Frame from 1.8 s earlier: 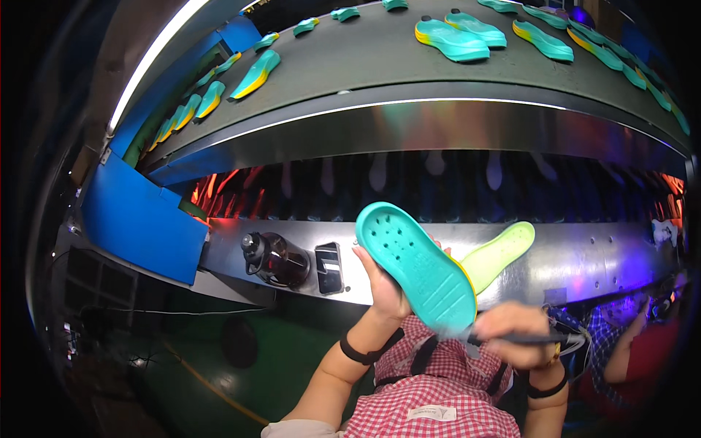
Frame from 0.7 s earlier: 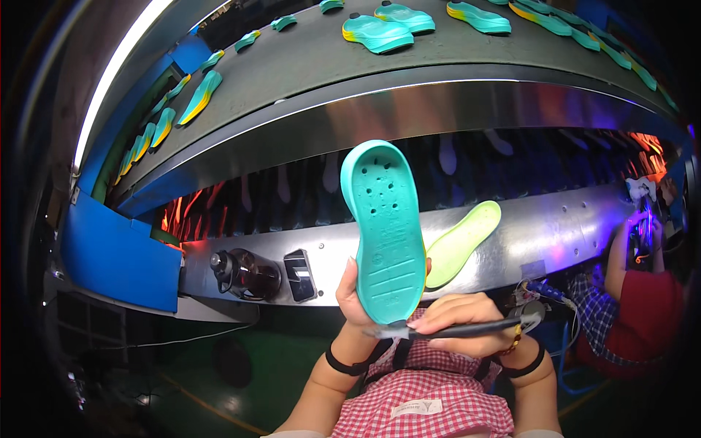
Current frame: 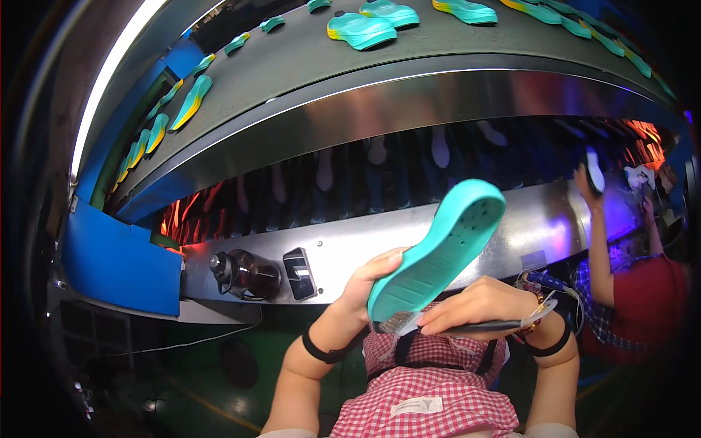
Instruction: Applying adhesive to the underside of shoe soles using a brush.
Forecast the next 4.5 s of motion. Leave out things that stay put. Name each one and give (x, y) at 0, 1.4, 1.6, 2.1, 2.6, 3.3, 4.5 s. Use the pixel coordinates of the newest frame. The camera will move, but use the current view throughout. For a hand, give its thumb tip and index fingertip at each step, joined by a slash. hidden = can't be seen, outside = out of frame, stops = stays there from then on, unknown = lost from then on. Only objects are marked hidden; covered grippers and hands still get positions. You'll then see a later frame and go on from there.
black-handled glue brush: (455, 326) (457, 282) (462, 273) (468, 230) (508, 256) (494, 261) (471, 257)
teal and yellow shoe sole: (438, 252) (426, 244) (423, 243) (423, 248) (325, 109) (226, 72) (226, 72)
teal and yellow shoe sole: (361, 31) (361, 31) (361, 31) (361, 31) (361, 31) (343, 34) (436, 271)
left hand: (393, 251)/(429, 248) (393, 245)/(422, 241) (392, 245)/(420, 241) (402, 251)/(425, 242) (286, 122)/(334, 102) (369, 42)/(350, 48) (389, 253)/(445, 247)
right hand: (451, 336)/(434, 331) (453, 290)/(442, 278) (457, 277)/(449, 266) (462, 232)/(460, 220) (519, 260)/(507, 251) (503, 261)/(496, 255) (470, 262)/(465, 250)

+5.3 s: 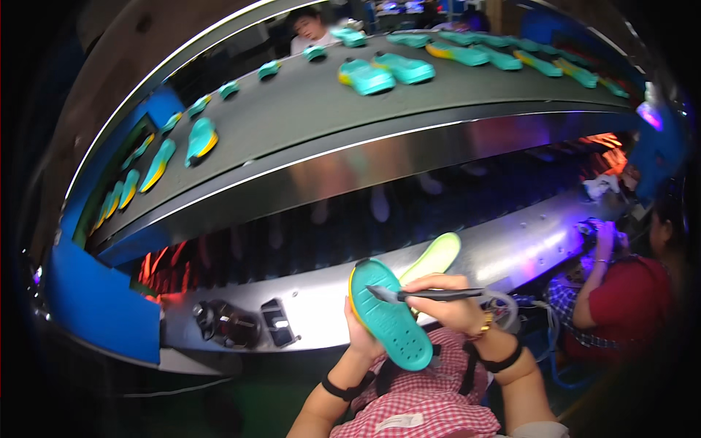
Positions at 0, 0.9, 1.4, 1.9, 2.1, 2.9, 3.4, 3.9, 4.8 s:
black-handled glue brush: (425, 295) (458, 295) (428, 328) (441, 332) (451, 327) (445, 337) (475, 333) (476, 335) (433, 354)
teal and yellow shoe sole: (389, 314) (386, 306) (385, 301) (347, 301) (341, 298) (419, 286) (422, 316) (400, 313) (376, 307)
right hand: (410, 308)/(405, 296) (433, 321)/(421, 312) (411, 339)/(402, 330) (430, 337)/(425, 327) (440, 341)/(434, 331) (434, 354)/(425, 345) (467, 346)/(450, 346) (466, 348)/(458, 340) (418, 361)/(413, 351)

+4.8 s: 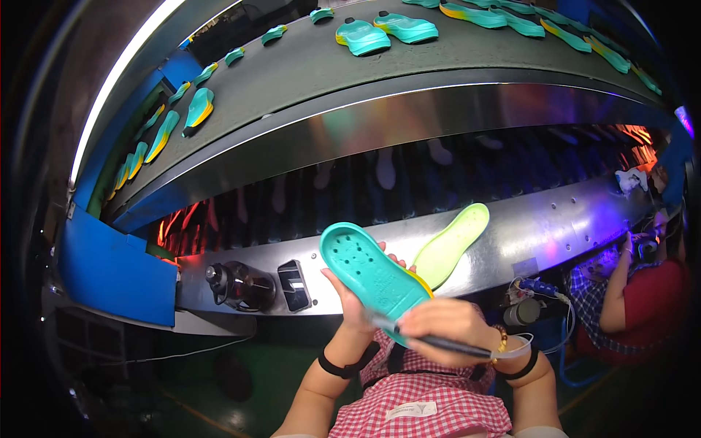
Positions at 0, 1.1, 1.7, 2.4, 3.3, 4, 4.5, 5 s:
black-handled glue brush: (433, 339) (444, 324) (459, 332) (478, 312) (444, 298) (457, 256) (428, 312) (515, 266)
teal and yellow shoe sole: (378, 280) (377, 233) (415, 239) (434, 286) (420, 253) (427, 260) (409, 243) (361, 159)
left hand: (321, 267)/(384, 247) (343, 257)/(388, 231) (363, 255)/(411, 247) (411, 283)/(427, 277) (391, 261)/(413, 247) (410, 271)/(416, 253) (383, 257)/(406, 246) (319, 181)/(355, 153)
right hand: (416, 345)/(411, 334) (433, 328)/(425, 315) (447, 344)/(440, 334) (481, 315)/(460, 315) (434, 301)/(431, 290) (447, 249)/(447, 237) (426, 315)/(422, 303) (533, 267)/(524, 255)

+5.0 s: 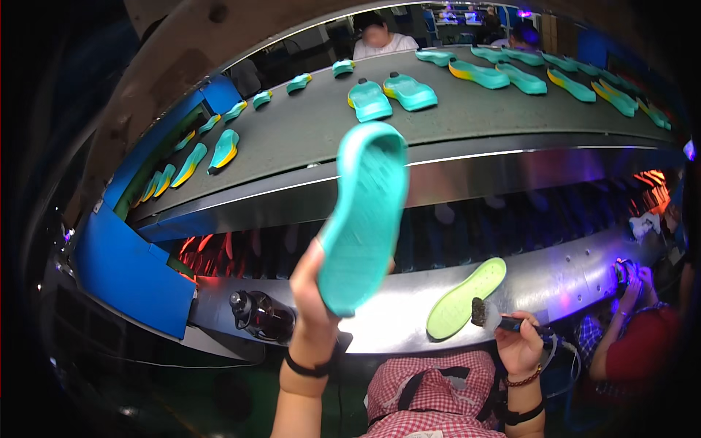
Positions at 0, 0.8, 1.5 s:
black-handled glue brush: (509, 323) (493, 319) (489, 320)
teal and yellow shoe sole: (364, 219) (275, 125) (275, 125)
teal and yellow shoe sole: (369, 100) (352, 95) (400, 309)
left hand: (322, 238)/(358, 213) (382, 125)/(366, 111) (385, 309)/(415, 298)
right hand: (528, 324)/(519, 313) (507, 318)/(495, 308) (490, 327)/(488, 313)

